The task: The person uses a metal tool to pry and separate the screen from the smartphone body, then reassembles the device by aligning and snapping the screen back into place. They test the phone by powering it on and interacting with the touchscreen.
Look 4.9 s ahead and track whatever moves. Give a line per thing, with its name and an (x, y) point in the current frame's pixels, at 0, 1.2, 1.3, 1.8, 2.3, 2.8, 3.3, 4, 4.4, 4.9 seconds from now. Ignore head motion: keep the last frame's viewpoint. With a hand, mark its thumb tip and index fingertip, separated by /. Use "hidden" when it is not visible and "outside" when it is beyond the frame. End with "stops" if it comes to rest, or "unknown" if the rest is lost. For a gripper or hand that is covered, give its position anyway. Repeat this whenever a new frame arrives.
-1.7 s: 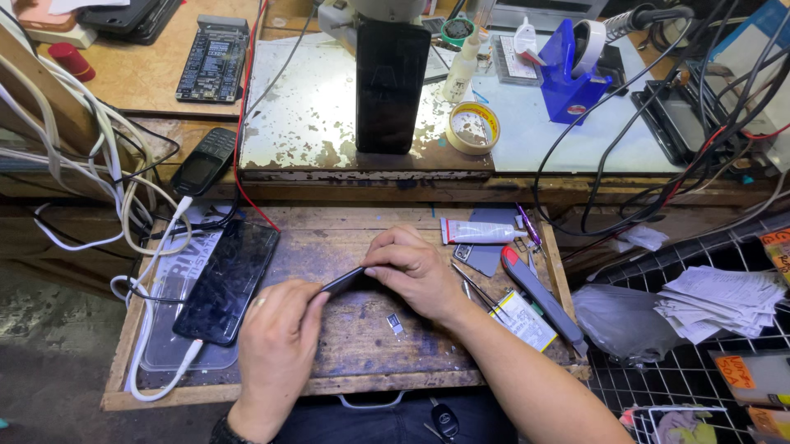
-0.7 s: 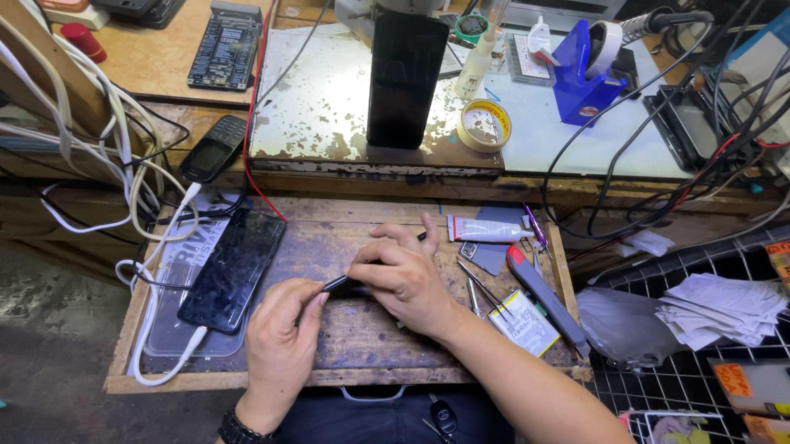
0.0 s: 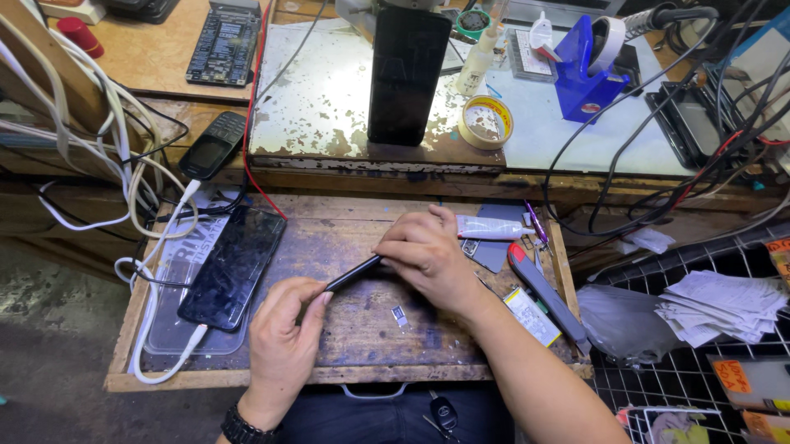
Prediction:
black smartphone with baby photo wallpaper: (353, 274) (323, 242) (324, 245) (329, 269) (334, 283) (366, 306) stops
small SIM card tray: (399, 316) (399, 316) (399, 316) (407, 317) (406, 307) (413, 263) (399, 273) (404, 281) (396, 273) hidden
left hand: (326, 296)/(320, 290) (299, 250)/(300, 242) (299, 255)/(301, 247) (305, 274)/(304, 263) (313, 286)/(314, 279) (348, 312)/(343, 302) (352, 316)/(347, 307) (354, 319)/(348, 310) (352, 306)/(344, 297) (347, 299)/(341, 292)
right hand: (386, 267)/(377, 254) (411, 323)/(400, 298) (413, 327)/(401, 301) (411, 326)/(411, 307) (411, 314)/(414, 298) (422, 266)/(421, 252) (406, 274)/(402, 266) (409, 285)/(406, 277) (404, 276)/(401, 267) (402, 283)/(396, 269)

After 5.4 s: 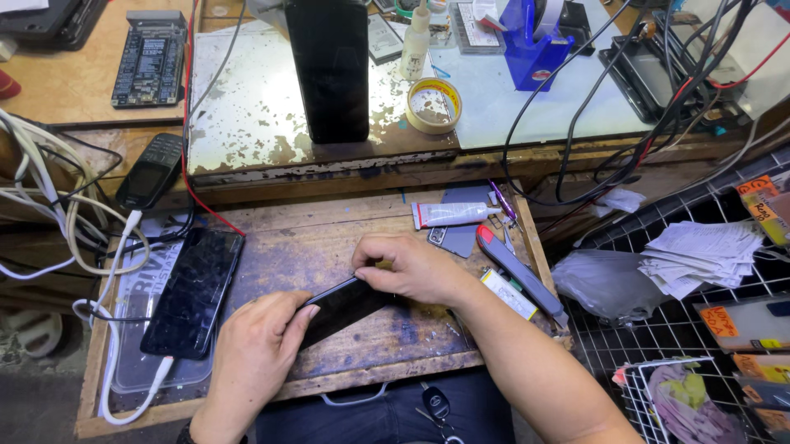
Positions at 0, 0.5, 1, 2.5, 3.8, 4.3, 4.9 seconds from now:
black smartphone with baby photo wallpaper: (336, 308) (330, 308) (319, 291) (342, 243) (347, 241) (365, 250) (356, 248)
left hand: (314, 310)/(306, 300) (307, 309)/(299, 300) (290, 292)/(287, 283) (378, 277)/(331, 237) (372, 291)/(321, 231) (369, 294)/(340, 239) (372, 291)/(330, 234)
right hand: (360, 276)/(362, 271) (366, 289)/(351, 265) (367, 262)/(353, 230) (373, 241)/(372, 241) (376, 232)/(366, 226) (390, 208)/(369, 222) (378, 237)/(360, 219)

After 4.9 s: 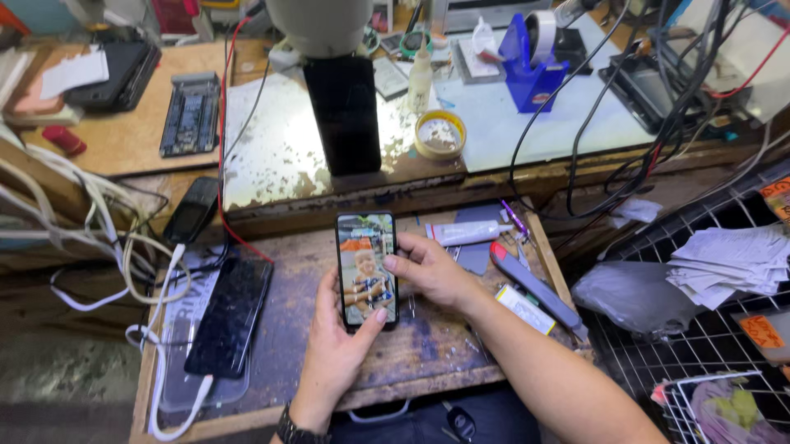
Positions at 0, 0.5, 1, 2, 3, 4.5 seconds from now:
black smartphone with baby photo wallpaper: (367, 271) (324, 296) (271, 332) (334, 330) (159, 394) (356, 349)
left hand: (383, 311)/(342, 261) (360, 326)/(322, 279) (290, 356)/(281, 317) (364, 373)/(300, 318) (226, 408)/(95, 406) (314, 350)/(348, 339)
right hand: (387, 260)/(370, 245) (381, 291)/(353, 273) (374, 292)/(354, 278) (360, 317)/(331, 269) (366, 319)/(337, 294) (376, 277)/(355, 272)

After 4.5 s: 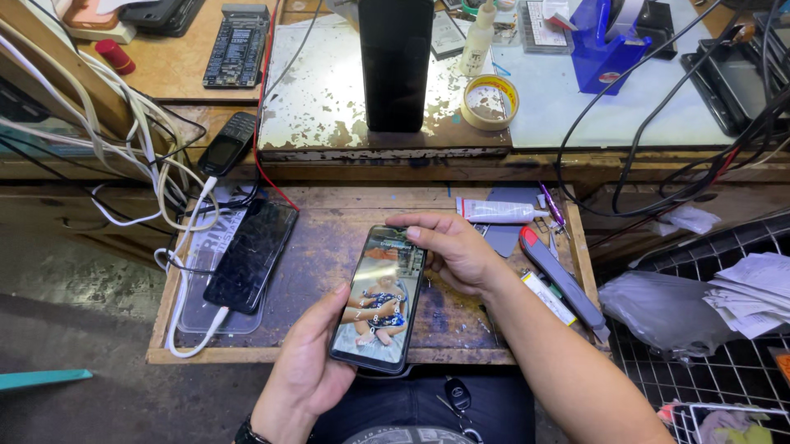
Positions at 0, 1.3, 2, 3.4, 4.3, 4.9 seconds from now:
black smartphone with baby photo wallpaper: (380, 300) (385, 299) (389, 287) (375, 274) stops
left hand: (340, 292)/(374, 289) (355, 295)/(382, 292) (352, 264)/(420, 266) (331, 263)/(397, 265) (331, 271)/(392, 262) (332, 275)/(387, 260)
right hand: (412, 234)/(390, 226) (411, 230)/(390, 231) (419, 223)/(401, 219) (477, 309)/(465, 333) (473, 305)/(454, 329) (468, 305)/(447, 327)

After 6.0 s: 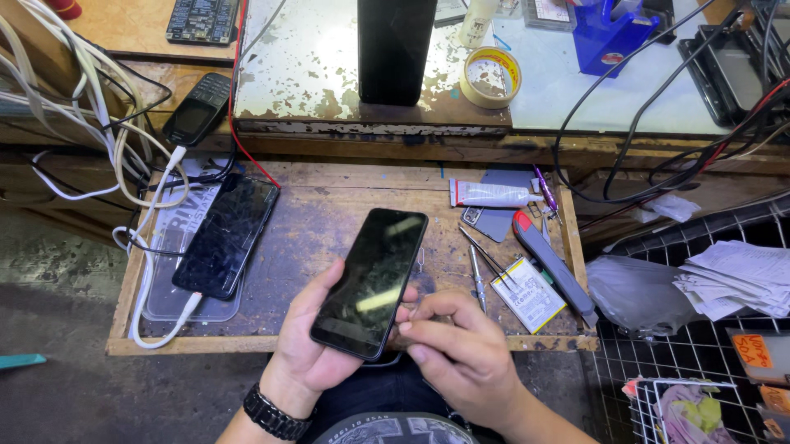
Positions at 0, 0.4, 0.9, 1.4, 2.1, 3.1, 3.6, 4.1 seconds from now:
black smartphone with baby photo wallpaper: (372, 284) (383, 293) (383, 295) (383, 296) (387, 300) stops
left hand: (334, 260)/(396, 264) (349, 265)/(404, 274) (348, 266)/(400, 276) (347, 267)/(401, 279) (354, 269)/(399, 276) (356, 274)/(400, 284) (357, 274)/(401, 282) (357, 271)/(404, 279)
right hand: (415, 349)/(407, 331) (400, 359)/(399, 347) (401, 361)/(399, 351) (403, 363)/(399, 354) (407, 360)/(402, 355) (403, 358)/(399, 348) (402, 355)/(400, 343) (408, 357)/(404, 348)

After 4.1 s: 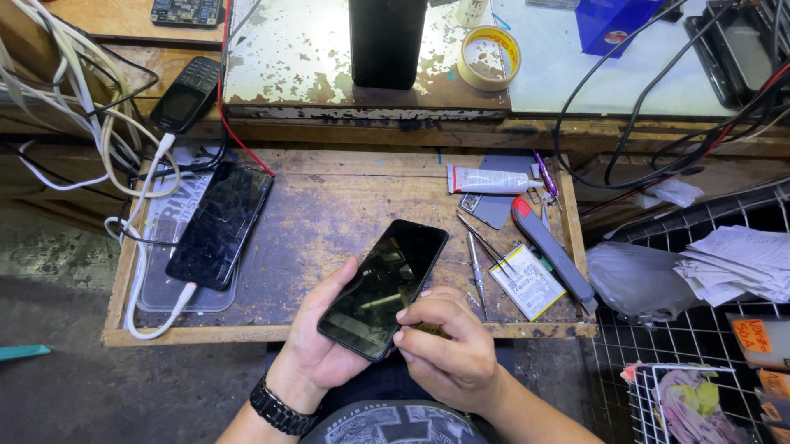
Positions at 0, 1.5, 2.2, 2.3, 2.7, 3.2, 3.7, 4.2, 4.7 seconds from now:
black smartphone with baby photo wallpaper: (385, 290) (361, 262) (353, 255) (347, 255) (349, 254) (362, 267) (362, 267) (365, 257) (365, 257)
left hand: (350, 260)/(398, 266) (314, 261)/(383, 258) (311, 261)/(376, 256) (306, 260)/(368, 256) (310, 257)/(361, 253) (336, 263)/(369, 239) (339, 267)/(360, 237) (335, 262)/(357, 234) (329, 264)/(355, 234)
right hand: (403, 346)/(399, 337) (406, 344)/(403, 322) (411, 327)/(416, 298) (411, 324)/(415, 293) (400, 338)/(397, 294) (395, 305)/(397, 257) (395, 305)/(399, 268) (405, 288)/(405, 249) (401, 290)/(403, 243)

